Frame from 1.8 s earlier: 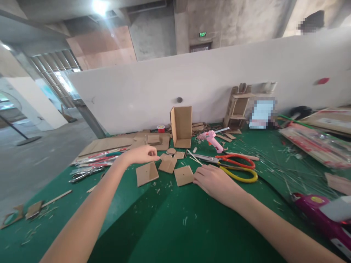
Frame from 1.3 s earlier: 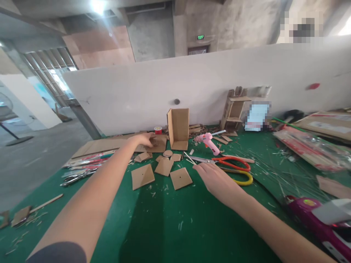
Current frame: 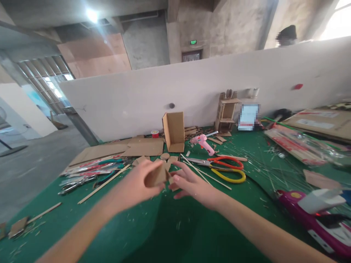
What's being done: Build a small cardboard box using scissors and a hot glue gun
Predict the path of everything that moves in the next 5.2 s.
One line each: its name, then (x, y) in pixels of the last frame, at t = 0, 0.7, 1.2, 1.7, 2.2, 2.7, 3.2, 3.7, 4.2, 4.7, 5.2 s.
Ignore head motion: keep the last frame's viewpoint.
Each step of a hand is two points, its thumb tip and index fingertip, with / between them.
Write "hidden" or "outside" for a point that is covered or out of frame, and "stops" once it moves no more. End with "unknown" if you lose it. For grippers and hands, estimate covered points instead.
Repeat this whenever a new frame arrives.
pink hot glue gun: (203, 142) (203, 142) (203, 142) (203, 142) (203, 142) (203, 142) (203, 142) (203, 142) (201, 140) (214, 127) (216, 114)
plain cardboard square: (156, 175) (170, 183) (178, 188) (178, 196) (180, 200) (176, 200) (177, 192) (180, 194) (182, 194) (179, 196) (174, 200)
plain cardboard square: hidden (195, 191) (186, 181) (192, 169) (180, 178) (162, 181) stops
plain cardboard square: hidden (205, 201) (191, 193) (194, 176) stops
left hand: (162, 182)/(163, 162) (176, 193)/(181, 183) (177, 196)/(176, 175) (179, 207)/(177, 184) (178, 182)/(181, 165) (163, 182)/(161, 170) (170, 190)/(171, 183) (179, 210)/(179, 205) (196, 234)/(193, 206) (192, 232)/(191, 210) (210, 229)/(213, 213)
right hand: (173, 178)/(171, 164) (198, 184)/(189, 180) (187, 180)/(189, 177) (196, 169)/(200, 169) (186, 178)/(187, 179) (181, 207)/(183, 194) (185, 188)/(181, 179) (199, 159)/(200, 149) (198, 142)/(200, 138) (211, 133)/(214, 128) (214, 120)/(216, 112)

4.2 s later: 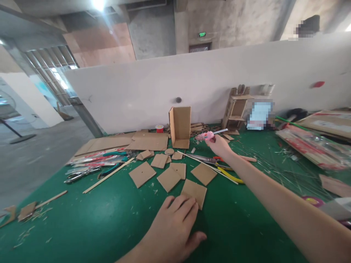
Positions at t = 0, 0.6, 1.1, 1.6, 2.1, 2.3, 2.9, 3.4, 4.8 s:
pink hot glue gun: (209, 137) (225, 124) (229, 109) (218, 104) (223, 112) (222, 112) (225, 113) (227, 113) hidden
scissors with red and yellow handles: (219, 164) (219, 164) (219, 164) (219, 164) (221, 163) (222, 163) (225, 165) (226, 164) (219, 161)
plain cardboard square: (194, 194) (190, 196) (189, 201) stops
left hand: (206, 237)/(202, 206) (201, 233)/(199, 209) (221, 233)/(225, 215) (252, 186)/(252, 185) (227, 173)/(233, 174) (220, 164)/(222, 168) (221, 163)/(222, 167) (219, 164)/(219, 168) (209, 174)/(205, 174)
right hand: (206, 138)/(208, 135) (222, 130)/(226, 125) (227, 116)/(229, 107) (215, 111)/(215, 109) (219, 120)/(222, 122) (219, 120)/(222, 124) (218, 121)/(224, 130) (220, 121)/(227, 130) unknown

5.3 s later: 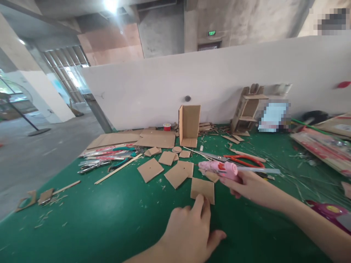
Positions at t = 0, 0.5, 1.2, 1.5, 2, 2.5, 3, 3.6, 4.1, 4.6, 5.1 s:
pink hot glue gun: (223, 169) (224, 170) (231, 183) (233, 181) (221, 178) (221, 174) (225, 170) (214, 163) stops
scissors with red and yellow handles: (229, 159) (229, 159) (229, 159) (229, 159) (229, 159) (229, 159) (229, 159) (229, 159) (234, 161) (236, 157) (257, 134)
plain cardboard square: (202, 191) (203, 195) (193, 193) (193, 195) (191, 200) (202, 166) (196, 145) (196, 145) (196, 145) (190, 140) (187, 140)
left hand: (224, 236)/(210, 203) (225, 239)/(211, 208) (200, 221)/(198, 208) (197, 214)/(197, 206) (195, 209)/(187, 191) (196, 169)/(196, 165) (192, 147)/(191, 145) (193, 147)/(193, 146) (196, 145)/(192, 140) (193, 143)/(185, 138) (189, 142)/(186, 136)
right hand: (219, 179)/(234, 191) (220, 179)/(226, 187) (227, 189)/(235, 195) (228, 186)/(234, 194) (217, 181)/(219, 188) (217, 180)/(221, 182) (225, 180)/(233, 191) (214, 172)/(221, 178) (238, 166)/(239, 161) (243, 166)/(248, 161) (245, 140)/(247, 145)

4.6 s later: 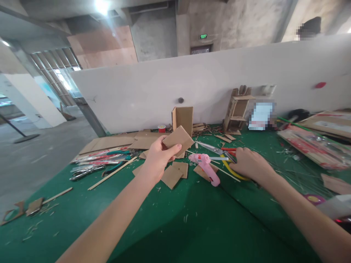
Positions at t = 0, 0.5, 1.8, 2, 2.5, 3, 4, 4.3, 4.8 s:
scissors with red and yellow handles: (226, 155) (243, 132) (228, 155) (222, 152) hidden hidden (222, 159) (214, 161) (210, 166)
plain cardboard square: (178, 141) (176, 141) (174, 144) (173, 144) (173, 136) (169, 133) (166, 133) (170, 133) (177, 137)
left hand: (182, 144)/(176, 139) (179, 143)/(177, 138) (177, 142)/(175, 140) (175, 141)/(173, 137) (177, 140)/(174, 136) (172, 136)/(171, 132) (165, 134)/(164, 135) (169, 132)/(169, 131) (180, 139)/(175, 135)
right hand: (233, 163)/(237, 158) (232, 139)/(234, 143) (236, 163)/(239, 161) (231, 162)/(232, 158) unknown

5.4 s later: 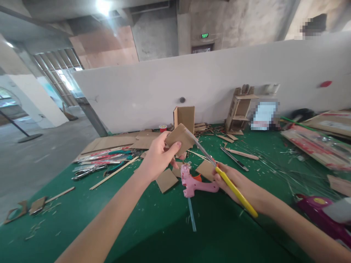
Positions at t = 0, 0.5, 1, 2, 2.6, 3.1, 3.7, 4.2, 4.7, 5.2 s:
scissors with red and yellow handles: (217, 168) (217, 170) (217, 168) hidden (218, 169) (217, 171) (216, 171) (215, 172) (220, 164) (222, 162)
plain cardboard square: (180, 140) (183, 142) (188, 145) (185, 138) (191, 143) (189, 143) (189, 145) (189, 146) (187, 146) (185, 141)
left hand: (186, 142)/(182, 138) (188, 145)/(185, 140) (193, 148)/(191, 143) (185, 138)/(182, 139) (197, 145)/(192, 141) (196, 146)/(192, 143) (195, 147)/(192, 145) (194, 148)/(191, 147) (192, 147)/(188, 143) (187, 145)/(180, 135)
right hand: (211, 175)/(212, 181) (211, 174)/(216, 188) (211, 171)/(216, 185) unknown

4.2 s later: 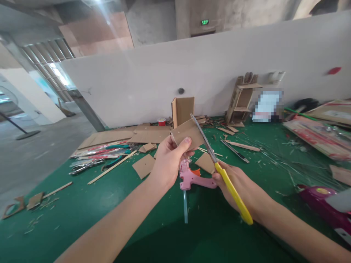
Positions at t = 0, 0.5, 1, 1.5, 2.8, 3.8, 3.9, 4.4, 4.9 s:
pink hot glue gun: (191, 178) (191, 178) (191, 178) (191, 178) (191, 178) (236, 132) (242, 130) (222, 133) (224, 127)
scissors with red and yellow handles: (216, 164) (221, 155) (223, 154) (220, 155) (220, 139) stops
plain cardboard square: (188, 136) (186, 137) (183, 132) (181, 132) (176, 137) (170, 144) (178, 156) (187, 175) (187, 175)
left hand: (193, 138)/(189, 137) (190, 137)/(186, 133) (185, 135)/(178, 125) (183, 132)/(174, 124) (174, 134)/(171, 127) (170, 141)/(167, 134) (178, 151)/(178, 144) (187, 172)/(192, 164) (186, 171)/(192, 165)
right hand: (209, 172)/(213, 182) (215, 160)/(218, 176) (219, 164)/(211, 163) (216, 168)/(209, 166) (218, 144)/(228, 148) (231, 142)/(232, 139) (238, 138)/(239, 138) (220, 140)/(221, 141) (222, 134)/(225, 128)

